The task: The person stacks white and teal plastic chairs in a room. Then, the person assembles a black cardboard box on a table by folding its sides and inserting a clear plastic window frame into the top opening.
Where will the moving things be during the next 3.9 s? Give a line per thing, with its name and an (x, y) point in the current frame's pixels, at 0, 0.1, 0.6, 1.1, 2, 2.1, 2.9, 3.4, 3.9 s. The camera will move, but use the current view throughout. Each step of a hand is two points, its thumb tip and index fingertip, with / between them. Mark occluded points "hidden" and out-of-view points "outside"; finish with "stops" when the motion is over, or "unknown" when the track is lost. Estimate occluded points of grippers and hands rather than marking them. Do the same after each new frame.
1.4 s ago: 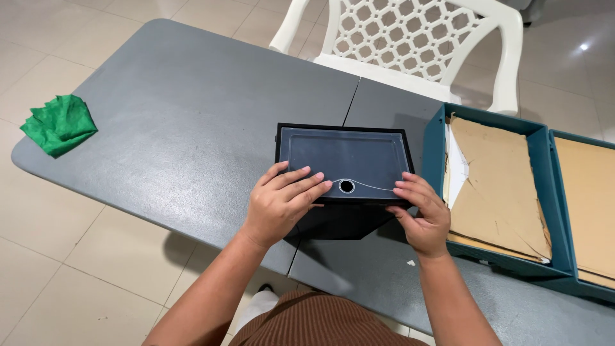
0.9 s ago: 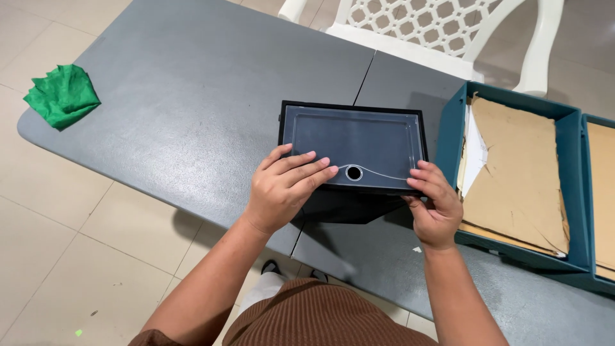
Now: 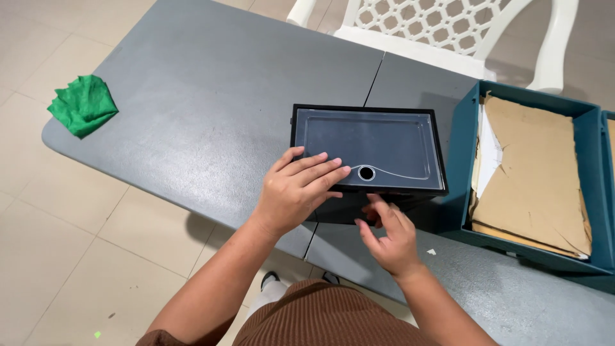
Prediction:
black box with clear plastic window: (367, 159) (368, 160) (368, 158) (370, 156) (371, 161) (372, 160) (362, 154) (347, 163) (346, 170)
left hand: (340, 191)/(346, 167) (342, 194)/(347, 168) (342, 191)/(350, 167) (348, 195)/(357, 172) (345, 194)/(358, 172) (347, 192)/(360, 170) (329, 173)/(340, 155) (348, 192)/(350, 171) (334, 199)/(337, 174)
right hand: (359, 222)/(371, 193) (355, 219)/(366, 194) (366, 211)/(374, 199) (377, 201)/(380, 182) (388, 196)/(388, 180) (388, 196)/(390, 180) (414, 193)/(404, 164) (393, 202)/(395, 180) (390, 207)/(392, 191)

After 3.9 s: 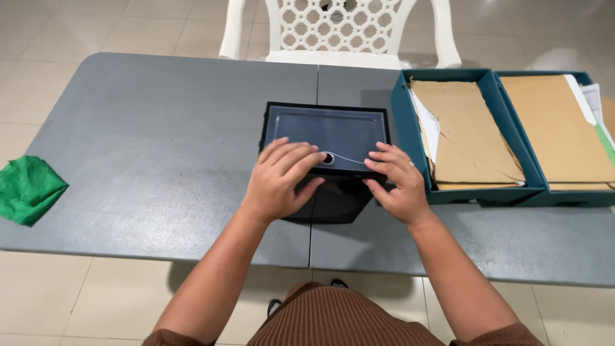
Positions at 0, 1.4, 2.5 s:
black box with clear plastic window: (326, 151) (347, 147) (344, 134)
left hand: (320, 176)/(319, 151) (288, 171)/(284, 162) (297, 165)/(293, 157)
right hand: (368, 180)/(368, 164) (353, 180)/(351, 164) (351, 166)/(354, 155)

